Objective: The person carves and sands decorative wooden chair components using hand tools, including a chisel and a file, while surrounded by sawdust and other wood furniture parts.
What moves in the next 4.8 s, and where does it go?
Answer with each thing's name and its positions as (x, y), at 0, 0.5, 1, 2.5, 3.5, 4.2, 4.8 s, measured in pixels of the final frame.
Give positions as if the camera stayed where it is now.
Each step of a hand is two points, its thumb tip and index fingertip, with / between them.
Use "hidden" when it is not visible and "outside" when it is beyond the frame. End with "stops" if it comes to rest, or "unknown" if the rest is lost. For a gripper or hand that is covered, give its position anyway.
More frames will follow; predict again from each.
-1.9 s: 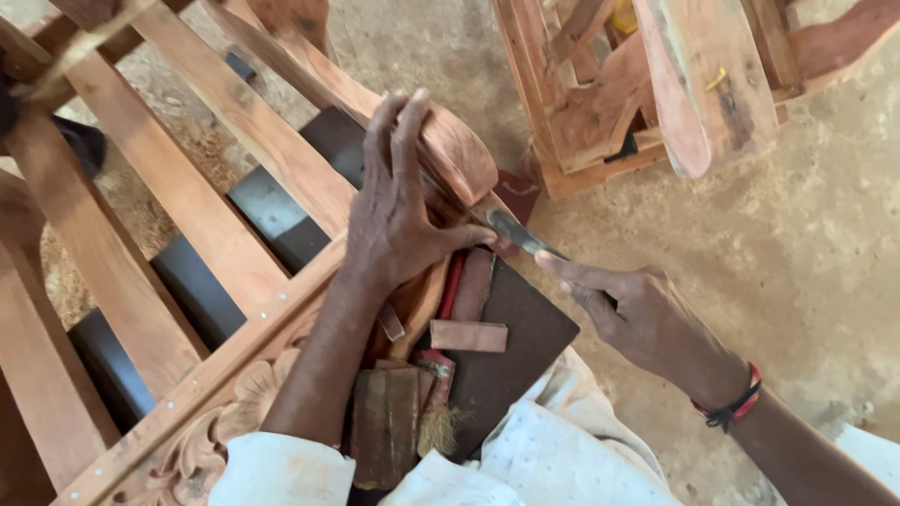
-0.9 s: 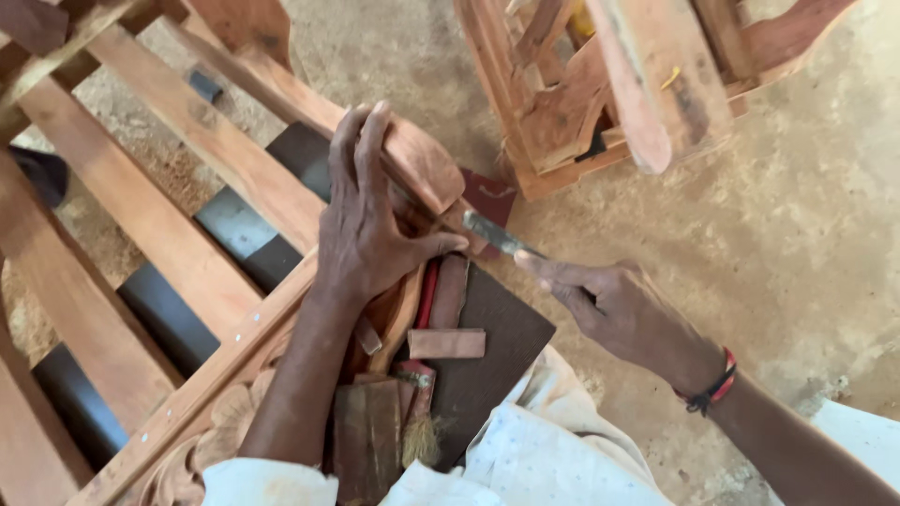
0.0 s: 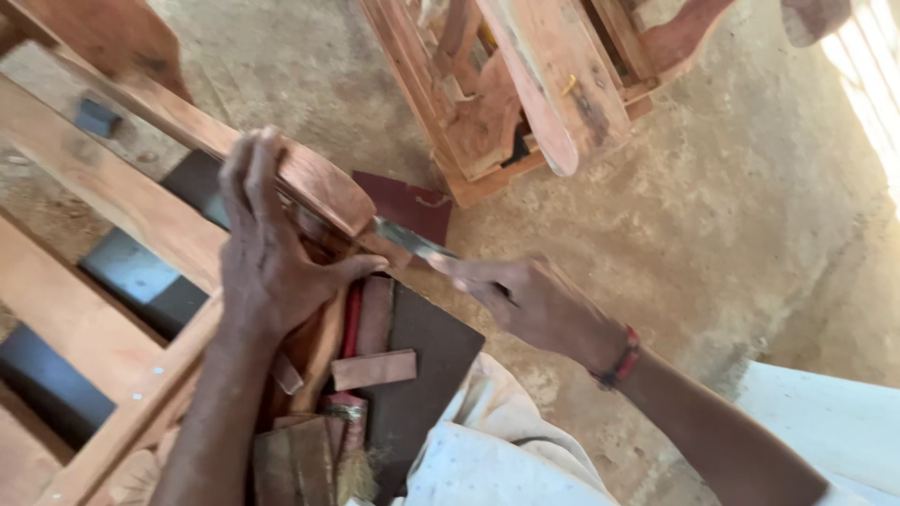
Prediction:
long flat metal file: (499, 290) (503, 284) (521, 276) (618, 206) (543, 118) (554, 187) (542, 237)
left hand: (380, 265)/(273, 127) (383, 263)/(269, 126) (382, 264)/(276, 120) (362, 164)/(331, 100) (417, 240)/(261, 134) (438, 252)/(440, 187) (470, 223)/(460, 247)
right hand: (459, 276)/(436, 256) (466, 270)/(443, 259) (491, 283)/(464, 243) (515, 178)/(501, 192) (455, 110)/(453, 130) (485, 200)/(466, 191) (506, 239)/(486, 194)

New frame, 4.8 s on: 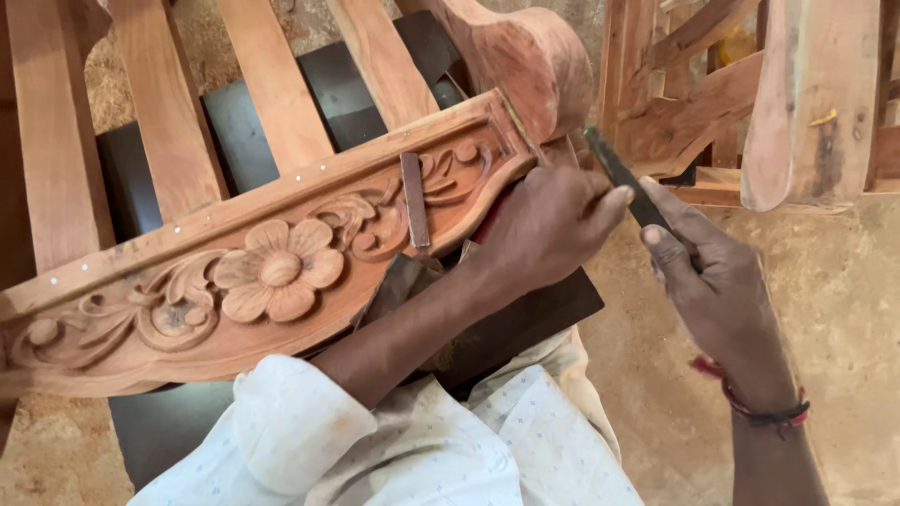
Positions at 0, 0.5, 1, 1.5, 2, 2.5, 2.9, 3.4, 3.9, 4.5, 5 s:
long flat metal file: (682, 250) (691, 243) (698, 214) (715, 235) (715, 293) (706, 330) (665, 318) (641, 312) (648, 328) (612, 327) (598, 336)
left hand: (615, 207)/(586, 227) (594, 196)/(610, 165) (583, 216)/(617, 148) (616, 205)/(641, 164) (571, 230)/(636, 160) (585, 224)/(621, 183) (540, 253)/(591, 182) (517, 269)/(575, 183) (534, 252)/(558, 200) (542, 259)/(569, 203) (546, 255)/(560, 211)
right hand: (647, 235)/(648, 186) (641, 219)/(642, 187) (646, 186)/(647, 163) (662, 233)/(672, 190) (706, 255)/(677, 220) (646, 241)/(634, 228) (599, 224)/(589, 214) (573, 213)/(566, 210) (559, 230)/(560, 224) (570, 227)/(564, 217) (558, 234)/(560, 231)

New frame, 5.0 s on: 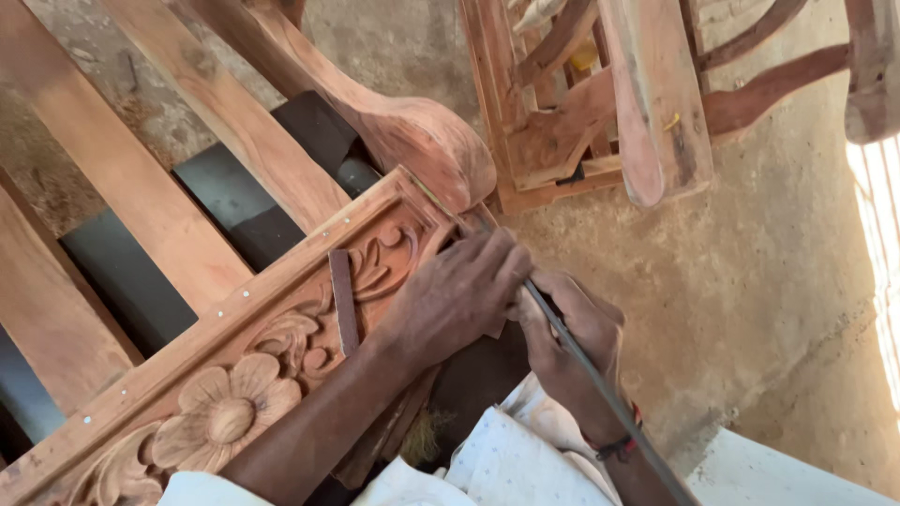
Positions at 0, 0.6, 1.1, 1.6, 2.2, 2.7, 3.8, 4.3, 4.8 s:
long flat metal file: (588, 368) (576, 372) (580, 366) (589, 354) (582, 360) (596, 364) (625, 364) (669, 335) (658, 312)
left hand: (511, 294)/(514, 254) (506, 279)/(513, 248) (500, 294)/(501, 260) (509, 279)/(516, 241) (505, 291)/(506, 251) (513, 300)/(511, 260) (500, 305)/(495, 256) (469, 270)/(459, 199) (481, 262)/(459, 188)
right hand: (522, 281)/(521, 277) (518, 279)/(516, 270) (511, 283)/(513, 276) (520, 272)/(516, 263) (513, 281)/(511, 265) (524, 287)/(519, 276) (508, 284)/(501, 276) (593, 276)/(584, 268) (587, 266)/(571, 257)

